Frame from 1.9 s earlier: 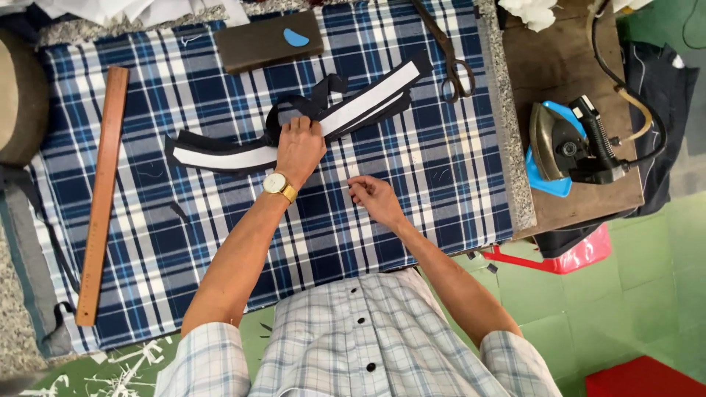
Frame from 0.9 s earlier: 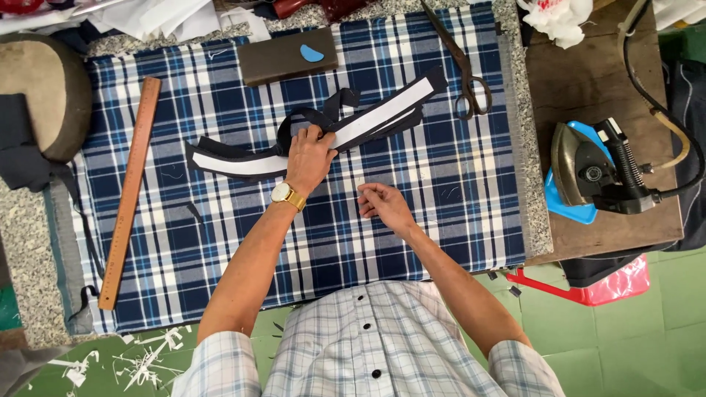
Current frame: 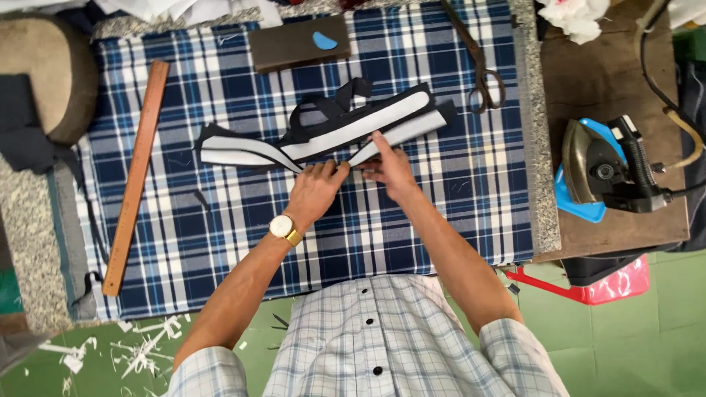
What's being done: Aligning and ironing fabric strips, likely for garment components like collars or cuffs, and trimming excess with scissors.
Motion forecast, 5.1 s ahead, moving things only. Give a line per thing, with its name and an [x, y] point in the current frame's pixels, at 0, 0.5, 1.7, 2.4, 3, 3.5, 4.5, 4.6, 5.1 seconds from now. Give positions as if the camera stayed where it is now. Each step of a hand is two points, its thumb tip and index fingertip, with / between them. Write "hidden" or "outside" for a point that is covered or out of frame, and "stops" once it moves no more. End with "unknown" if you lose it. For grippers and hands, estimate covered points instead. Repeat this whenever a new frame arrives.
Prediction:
dark fabric strip with pointed white interfacing: [329, 165] [356, 197] [357, 228] [357, 228] [357, 228] [357, 228] [366, 227] [366, 227] [353, 231]
dark fabric strip with rounded white interfacing: [322, 141] [322, 141] [320, 141] [328, 174] [358, 203] [351, 207] [357, 202] [358, 200] [347, 204]
plain dark fabric strip: [300, 133] [300, 133] [300, 133] [300, 133] [300, 133] [320, 130] [317, 106] stops
left hand: [334, 171]/[343, 167] [244, 207]/[257, 191] [276, 163]/[272, 144] [279, 203]/[279, 187] [300, 202]/[290, 184] [285, 161]/[281, 139] [312, 231]/[294, 204] [309, 231]/[291, 204] [259, 218]/[230, 198]
right hand: [373, 132]/[369, 145] [442, 171]/[440, 176] [382, 170]/[378, 162] [402, 127]/[399, 120] [468, 170]/[480, 158] [371, 151]/[372, 130] [431, 203]/[448, 178] [430, 201]/[447, 177] [407, 209]/[421, 186]

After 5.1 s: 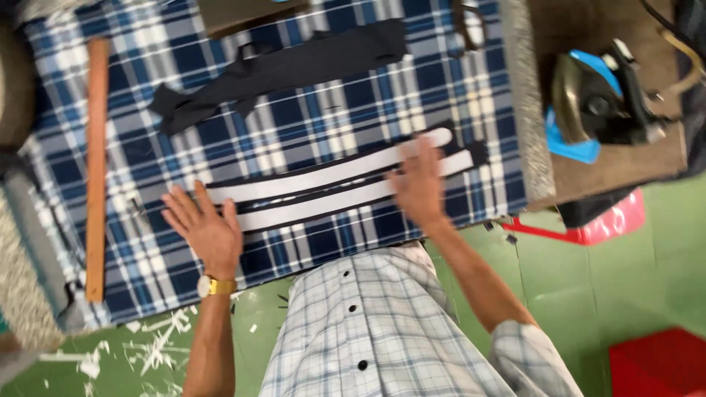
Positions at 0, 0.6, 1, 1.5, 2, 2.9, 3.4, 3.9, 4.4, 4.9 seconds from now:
steam iron: [601, 101] [601, 101] [598, 104] [592, 103] [586, 106] [422, 179] [395, 177] [488, 142] [380, 179] [244, 203]
left hand: [233, 201]/[197, 184] [314, 196]/[291, 168] [319, 192]/[294, 163] [318, 192]/[292, 164] [317, 190]/[295, 165] [306, 195]/[287, 168] [270, 198]/[241, 172] [267, 195]/[238, 171] [265, 198]/[237, 173] [164, 244]/[157, 231]
right hand: [390, 172]/[402, 145] [451, 144]/[469, 115] [641, 101]/[659, 75] [596, 94]/[641, 40] [606, 114]/[636, 69] [386, 192]/[408, 162] [360, 174]/[380, 165] [461, 116]/[483, 109] [335, 193]/[347, 170] [169, 240]/[203, 214]

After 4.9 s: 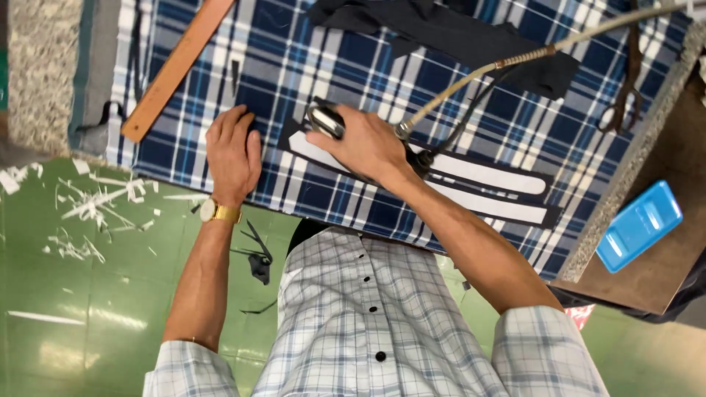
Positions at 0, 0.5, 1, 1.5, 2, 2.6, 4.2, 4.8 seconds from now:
steam iron: [353, 141] [362, 149] [572, 212] [526, 211] [393, 168] [542, 204] [494, 190] [296, 142]
dark rectangular block: outside outside outside outside outside outside outside [145, 67]
left hand: [257, 133]/[253, 114] [303, 128]/[290, 96] [352, 151]/[350, 112] [348, 146]/[344, 110] [322, 85]/[323, 70] outside outside [159, 91]/[121, 37]
right hand: [304, 143]/[333, 132] [312, 142]/[328, 138] [566, 182]/[575, 187] [505, 193]/[517, 193] [344, 166]/[357, 156] [529, 179]/[536, 190] [471, 184]/[477, 172] [247, 112]/[263, 120]

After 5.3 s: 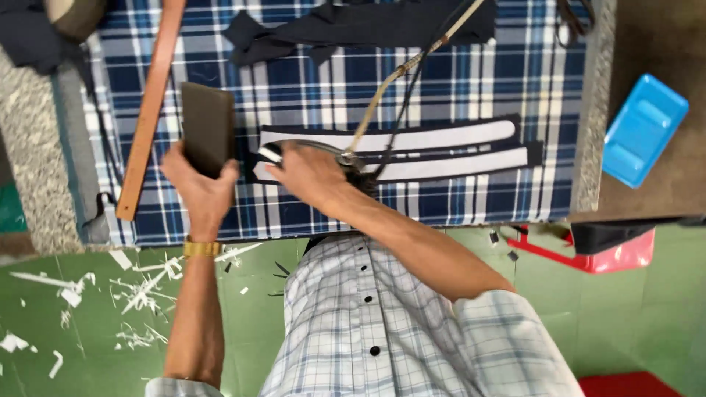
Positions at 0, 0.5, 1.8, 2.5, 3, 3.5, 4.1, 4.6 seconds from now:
steam iron: [314, 168] [497, 151] [249, 167] [472, 148] [548, 137] [566, 138] [337, 163] [277, 165]
dark rectangular block: [207, 130] [343, 138] [121, 189] [268, 139] [316, 155] [342, 139] [199, 124] [191, 121]
left hand: [233, 164]/[183, 141] [350, 167]/[345, 139] [146, 203]/[96, 191] [298, 166]/[275, 139] [355, 168]/[329, 138] [381, 157]/[358, 129] [210, 147]/[202, 115] [191, 150]/[185, 141]
right hand: [267, 173]/[289, 166] [481, 118]/[504, 124] [197, 127]/[219, 135] [445, 119]/[466, 125] [530, 109]/[548, 111] [534, 126]/[550, 120] [300, 162]/[322, 148] [230, 153]/[262, 147]

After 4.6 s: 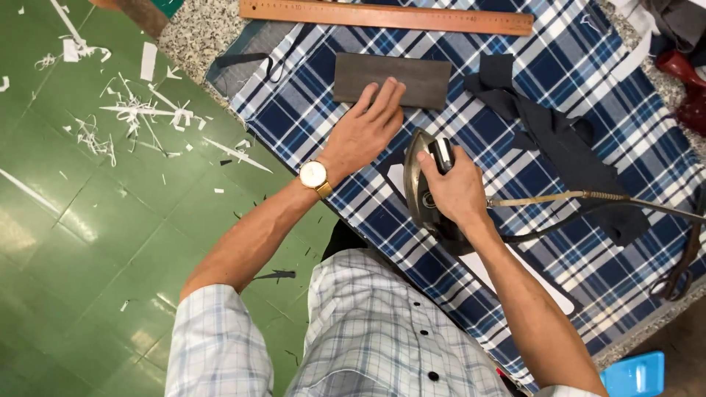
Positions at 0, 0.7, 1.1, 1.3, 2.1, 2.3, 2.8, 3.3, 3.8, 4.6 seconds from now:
steam iron: [439, 193] [470, 236] [585, 339] [598, 348] [518, 284] [475, 234] [415, 166] [414, 177] [526, 291] [578, 336]
dark rectangular block: [392, 81] [384, 67] stops
left hand: [395, 118]/[398, 107] [383, 170]/[366, 145] [461, 216]/[460, 181] [457, 214]/[457, 178] [451, 211]/[453, 177] [399, 167]/[400, 144] [348, 123]/[339, 112] [348, 128]/[341, 117] [361, 135]/[352, 123] [350, 127]/[343, 115]
right hand: [421, 153]/[437, 166] [446, 209]/[455, 209] [580, 316]/[580, 318] [608, 322]/[612, 329] [492, 270]/[501, 264] [447, 213]/[457, 214] [404, 114]/[411, 132] [395, 138]/[400, 152] [541, 267]/[529, 272] [571, 326]/[578, 322]

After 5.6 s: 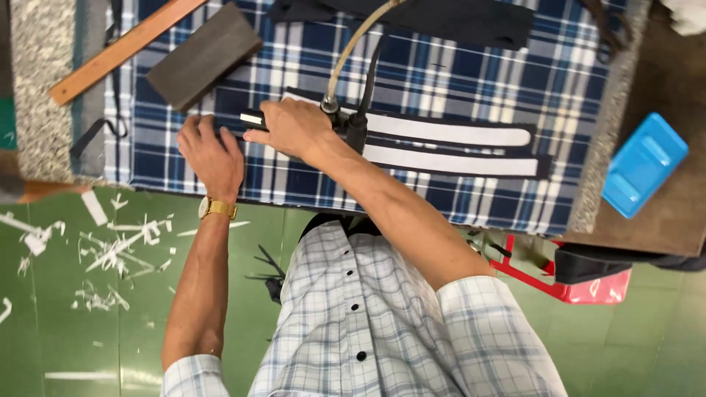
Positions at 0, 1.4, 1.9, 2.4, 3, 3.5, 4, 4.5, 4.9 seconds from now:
steam iron: [303, 127] [477, 156] [285, 126] [326, 140] [554, 157] [558, 154] [410, 154] [267, 123] [286, 133]
left hand: [223, 129]/[212, 119] [264, 160]/[239, 123] [242, 171]/[227, 128] [246, 173]/[231, 131] [248, 175]/[233, 129] [249, 174]/[235, 132] stops
right hand: [247, 140]/[269, 125] [442, 141]/[462, 140] [231, 96]/[263, 104] [285, 117]/[310, 119] [558, 114]/[570, 130] [555, 113]/[565, 134] [370, 143]/[393, 144] [219, 82]/[251, 95] [243, 100]/[269, 106]

